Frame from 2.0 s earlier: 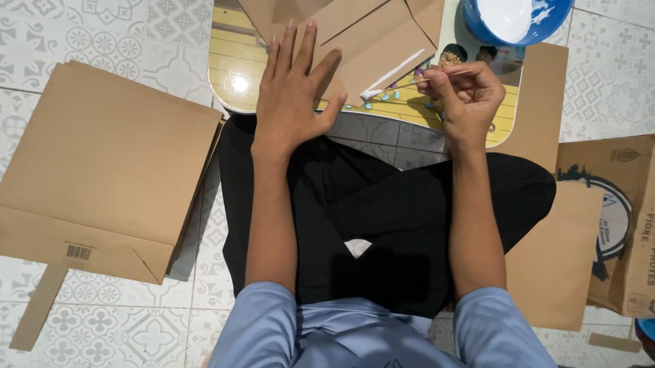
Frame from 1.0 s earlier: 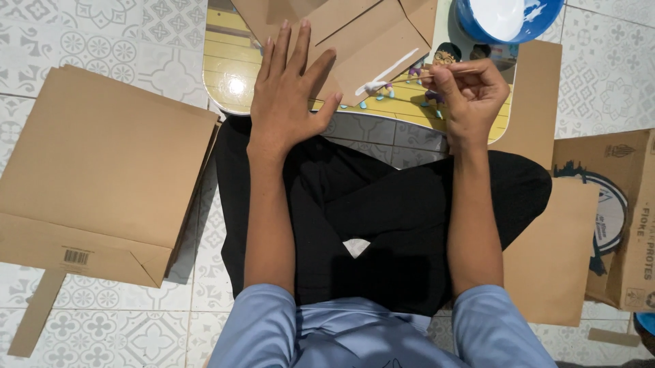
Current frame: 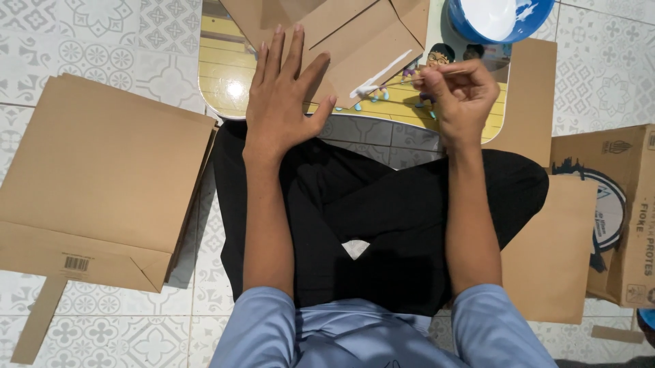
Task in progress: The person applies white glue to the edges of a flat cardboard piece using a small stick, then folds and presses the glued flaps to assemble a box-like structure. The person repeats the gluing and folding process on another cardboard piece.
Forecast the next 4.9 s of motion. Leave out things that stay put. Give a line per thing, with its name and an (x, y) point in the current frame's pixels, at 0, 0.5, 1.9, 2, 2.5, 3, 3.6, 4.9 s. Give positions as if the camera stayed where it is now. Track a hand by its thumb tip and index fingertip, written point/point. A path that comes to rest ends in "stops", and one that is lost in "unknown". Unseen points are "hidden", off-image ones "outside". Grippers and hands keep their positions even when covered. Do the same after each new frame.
thin wooden glue stick: (414, 80) (423, 75) (463, 54) (463, 54) (540, 38) (550, 34) outside outside
brown paper bag with unfinished bottom flaps: (330, 31) (328, 31) (327, 28) (327, 28) (326, 28) (332, 29) (322, 3) (337, 0)
left hand: (330, 99)/(325, 55) (331, 98)/(326, 55) (331, 100)/(326, 56) (331, 99)/(326, 56) (329, 105)/(327, 65) (328, 112)/(328, 75) (334, 115)/(325, 72) (330, 76)/(325, 53)
right hand: (427, 75)/(439, 70) (433, 70)/(447, 66) (477, 51)/(488, 50) (478, 50)/(492, 50) (572, 55)/(575, 49) (586, 51)/(585, 48) outside outside

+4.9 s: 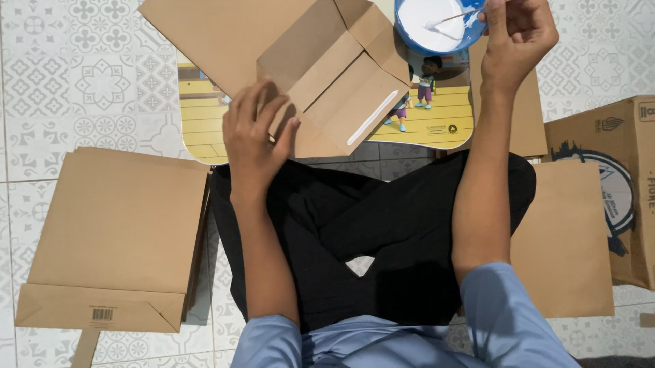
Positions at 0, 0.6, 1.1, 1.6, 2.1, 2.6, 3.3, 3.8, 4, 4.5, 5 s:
thin wooden glue stick: (473, 11) (481, 11) (493, 8) (498, 6) (499, 7) (495, 5) (325, 113) stops
brown paper bag with unfinished bottom flaps: (287, 55) (287, 63) (291, 79) (294, 77) (302, 76) (303, 81) (307, 92) stops
left hand: (296, 119)/(287, 101) (293, 135)/(263, 93) (290, 159)/(260, 110) (293, 159)/(267, 105) (293, 160)/(283, 110) (295, 167)/(282, 108) (299, 180)/(286, 108) (301, 180)/(288, 108) stops
right hand: outside outside/(508, 1) outside/(526, 0) outside/(528, 1) outside/(526, 2) outside (334, 104)/(345, 97) stops

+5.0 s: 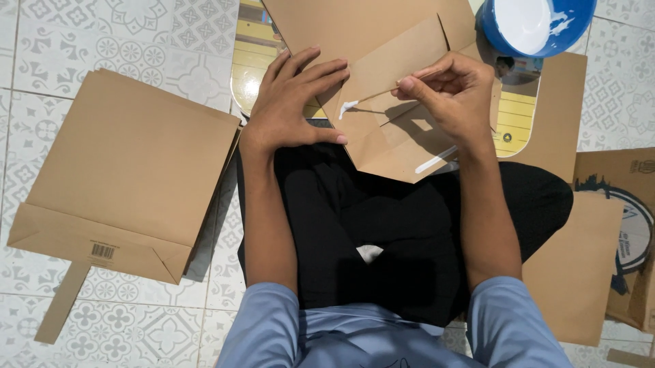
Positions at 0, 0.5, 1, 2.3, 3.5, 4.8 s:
thin wooden glue stick: (395, 89) (398, 85) (399, 83) (406, 72) (399, 84) (404, 78)
right hand: (403, 84)/(418, 79) (405, 82)/(420, 77) (407, 79)/(422, 76) (416, 67)/(430, 63) (407, 80)/(420, 71) (413, 75)/(427, 69)

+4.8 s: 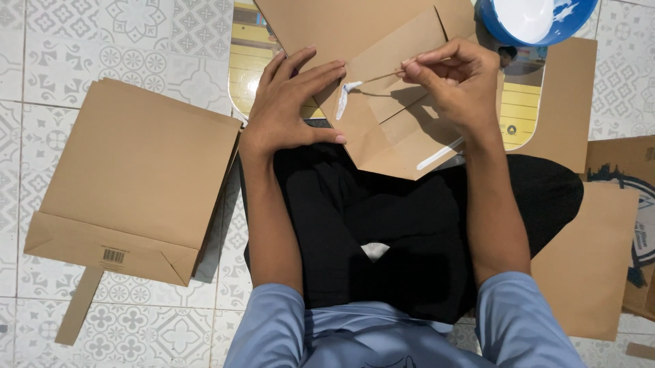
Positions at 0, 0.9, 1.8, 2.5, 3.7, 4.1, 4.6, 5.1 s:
thin wooden glue stick: (399, 73) (395, 90) (623, 28) (594, 34) (618, 27) (618, 27) (652, 25) (517, 63)
brown paper bag with unfinished bottom flaps: (375, 54) (373, 54) (350, 54) (360, 55) stops
left hand: (345, 154)/(343, 68) (346, 154)/(342, 69) (308, 131)/(287, 62) (352, 122)/(380, 90) (357, 122)/(375, 104) (359, 121)/(374, 106) (355, 122)/(374, 105) (361, 117)/(373, 106)
right hand: (408, 69)/(422, 62) (398, 88)/(414, 80) outside (610, 25)/(634, 26) (636, 20)/outside (631, 19)/outside outside (548, 63)/(557, 60)

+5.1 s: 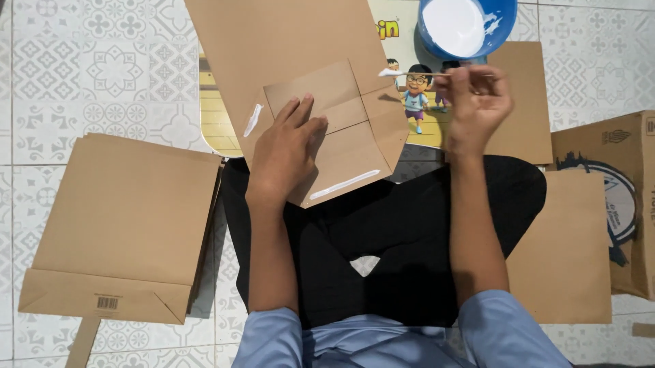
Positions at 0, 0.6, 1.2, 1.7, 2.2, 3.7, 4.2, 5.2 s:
thin wooden glue stick: (434, 75) (410, 66) (408, 68) (411, 69) (414, 72) (418, 70) (408, 63) (433, 74)
right hand: (458, 72)/(468, 68) (424, 66)/(434, 64) (420, 67)/(430, 66) (424, 68)/(434, 66) (428, 70)/(438, 69) (432, 65)/(441, 64) (418, 57)/(428, 56) (445, 65)/(456, 62)

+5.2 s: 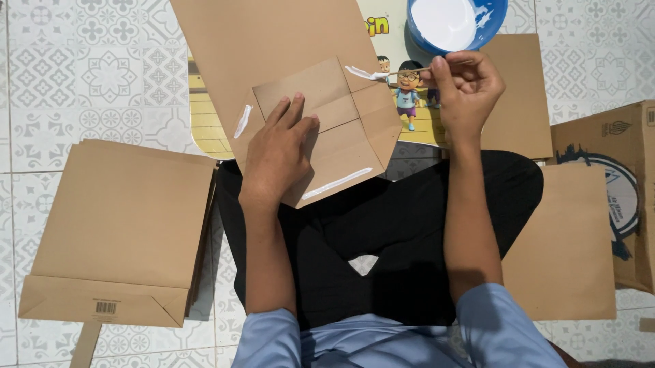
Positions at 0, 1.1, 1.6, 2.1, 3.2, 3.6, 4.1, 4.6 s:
thin wooden glue stick: (425, 70) (522, 40) (496, 43) (495, 45) (493, 44) (496, 60) (450, 105) (441, 109)
brown paper bag with unfinished bottom flaps: (285, 85) (282, 80) (283, 74) (283, 74) (279, 73) (279, 74) (280, 83) (281, 81)
left hand: (303, 145)/(313, 126) (297, 145)/(312, 117) (300, 136)/(312, 116) (319, 136)/(314, 119) (316, 136)/(320, 113) (314, 138)/(318, 117) (366, 144)/(360, 123) (372, 150)/(371, 116)
right hand: (437, 61)/(448, 57) (549, 37)/(563, 38) (509, 38)/(525, 36) (506, 39)/(523, 37) (512, 41)/(525, 42) (523, 56)/(535, 56) (469, 94)/(479, 87) (457, 97)/(468, 88)

